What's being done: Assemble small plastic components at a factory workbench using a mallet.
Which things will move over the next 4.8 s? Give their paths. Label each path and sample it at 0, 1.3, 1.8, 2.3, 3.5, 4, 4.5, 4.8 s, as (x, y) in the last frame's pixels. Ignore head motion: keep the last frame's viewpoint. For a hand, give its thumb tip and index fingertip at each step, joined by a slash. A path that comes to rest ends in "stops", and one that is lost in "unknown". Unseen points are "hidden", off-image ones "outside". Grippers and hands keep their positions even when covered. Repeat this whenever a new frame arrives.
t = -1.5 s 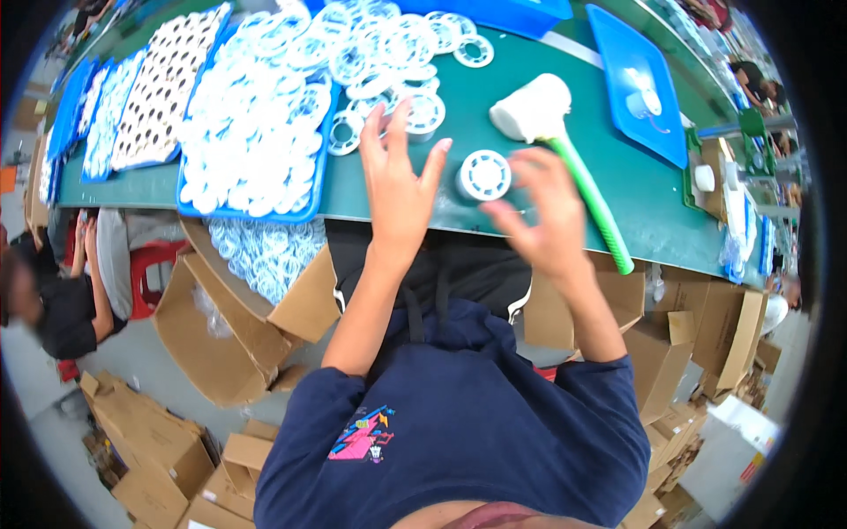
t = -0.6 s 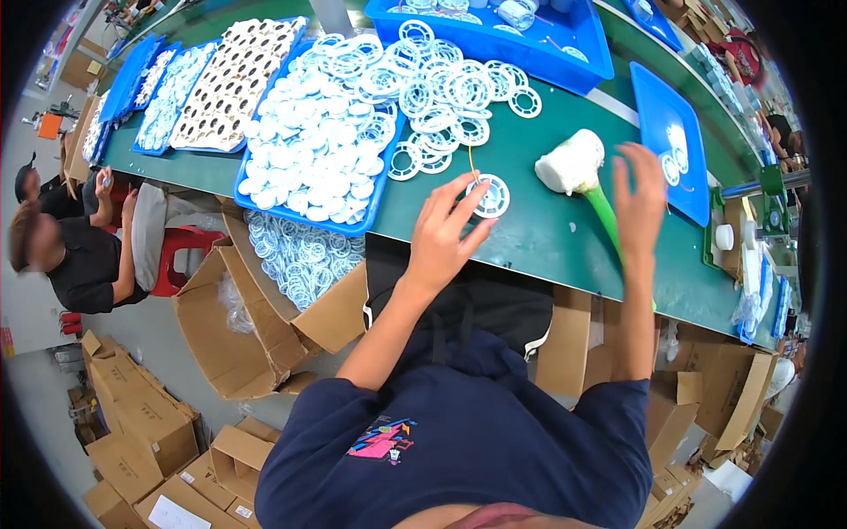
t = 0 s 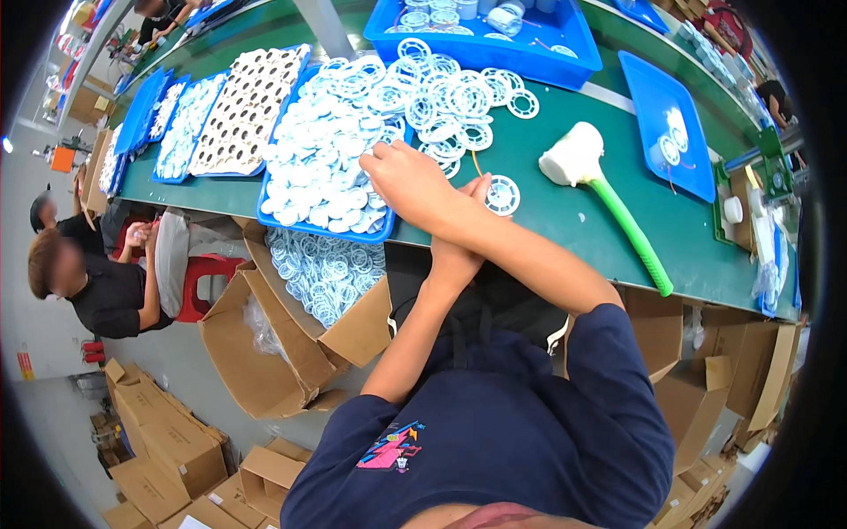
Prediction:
white mallet with green handle: (596, 181) (596, 181) (596, 181) (596, 181) (597, 187) (582, 187) stops
pale blue slotted plastic ring: hidden (482, 144) (551, 215) (520, 196) (506, 196) stops
left hand: (507, 221)/(487, 176) (506, 220)/(485, 182) (507, 220)/(486, 182) (508, 221)/(484, 181) (523, 217)/(488, 180) stops
right hand: (377, 182)/(370, 169) (492, 152)/(488, 139) (557, 227)/(565, 204) (509, 218)/(524, 177) (598, 204)/(612, 186) (582, 201)/(592, 189) (577, 206)/(588, 190) (581, 202)/(592, 184)

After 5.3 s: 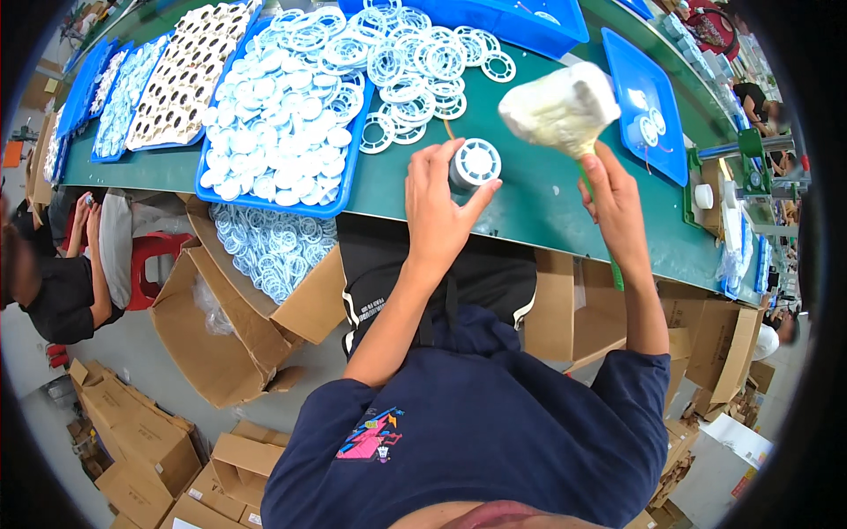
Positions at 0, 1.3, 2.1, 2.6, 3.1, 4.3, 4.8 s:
white mallet with green handle: (582, 148) (555, 116) (564, 139) stops
pale blue cylindrical housing with wire: (475, 165) (485, 173) (476, 173) (497, 172) (644, 124) (660, 125) (660, 125)
pale blue slotted plastic ring: (478, 161) (485, 165) hidden hidden (638, 121) hidden hidden
left hand: (492, 186)/(455, 143) (485, 183)/(442, 128) (460, 173)/(446, 143) (477, 188)/(446, 141) (495, 209)/(487, 168) (500, 214)/(494, 185) (497, 213)/(493, 187)
right hand: (576, 160)/(570, 144) (557, 128)/(552, 108) (503, 183)/(500, 153) (486, 197)/(501, 136) (623, 118)/(643, 111) outside (428, 2)/(399, 0)

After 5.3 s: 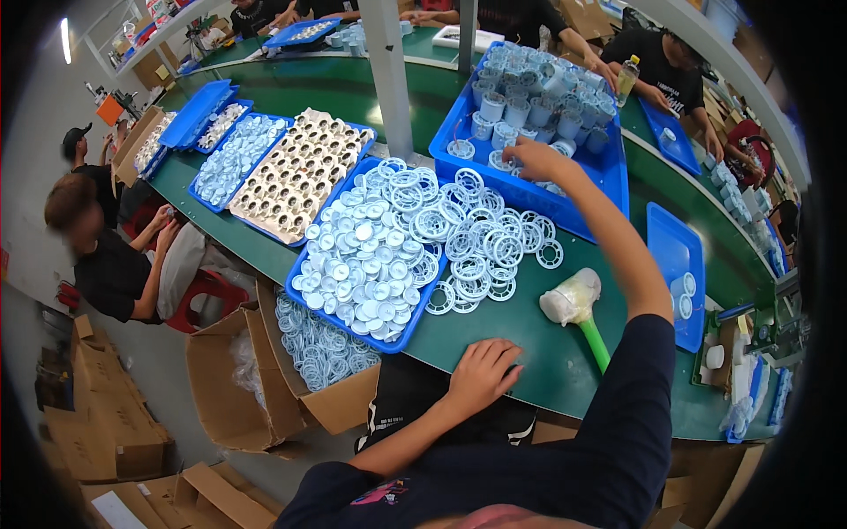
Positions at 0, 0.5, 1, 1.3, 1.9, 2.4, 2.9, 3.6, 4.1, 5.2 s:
pale blue cylindrical housing with wire: hidden hidden (495, 340) (495, 348) (466, 346) (471, 351) (474, 353) (479, 347) (482, 348) (482, 358)
pale blue slotted plastic ring: hidden hidden (442, 299) (442, 299) (442, 299) (442, 299) (442, 299) (442, 299) hidden (485, 357)
left hand: (517, 369)/(519, 350) (520, 365)/(520, 344) (503, 360)/(489, 314) (503, 364)/(493, 323) (474, 361)/(462, 325) (476, 369)/(464, 333) (486, 362)/(461, 331) (489, 363)/(466, 329) (492, 365)/(475, 332) (486, 372)/(463, 336)
right hand: (523, 177)/(504, 161) (550, 143)/(529, 121) (526, 354)/(503, 337) (578, 335)/(592, 309) (516, 365)/(545, 329) (519, 334)/(524, 307) (417, 295)/(408, 284) (475, 320)/(466, 306) (496, 299)/(500, 293) (470, 371)/(496, 341)

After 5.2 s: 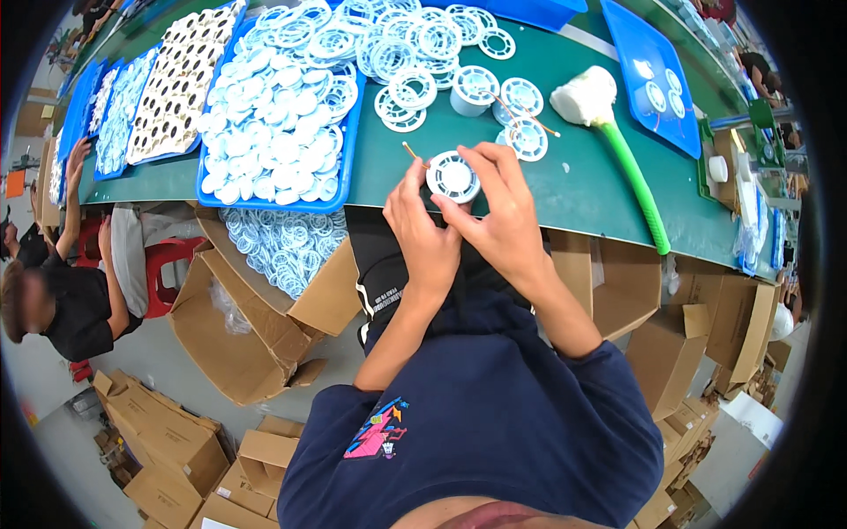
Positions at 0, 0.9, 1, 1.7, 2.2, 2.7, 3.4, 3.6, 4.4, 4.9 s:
white mallet with green handle: (606, 126) (606, 126) (606, 126) (627, 136) (548, 164) (560, 151) (528, 136) (490, 148) (615, 130) (615, 130)
pale blue cylindrical housing with wire: (451, 181) (449, 178) (452, 178) (451, 175) (448, 178) (449, 182) (446, 182) (453, 180) (599, 210) (654, 104)
pale blue slotted plastic ring: (453, 176) (452, 176) (454, 174) (454, 172) (451, 174) (451, 178) (446, 178) (453, 178) (614, 208) (653, 149)
left hand: (464, 201)/(417, 161) (476, 201)/(428, 161) (478, 200)/(430, 161) (475, 198)/(431, 157) (464, 197)/(413, 151) (467, 197)/(416, 147) (458, 195)/(398, 152) (457, 190)/(402, 148) (572, 238)/(565, 192) (530, 174)/(511, 129)
right hand: (442, 202)/(461, 153) (444, 201)/(460, 154) (444, 200)/(461, 153) (624, 170)/(625, 168) (564, 204)/(575, 226) (574, 182)/(581, 207) (557, 166)/(573, 182) (534, 163)/(548, 168) (558, 224)/(588, 166) (651, 113)/(665, 96)

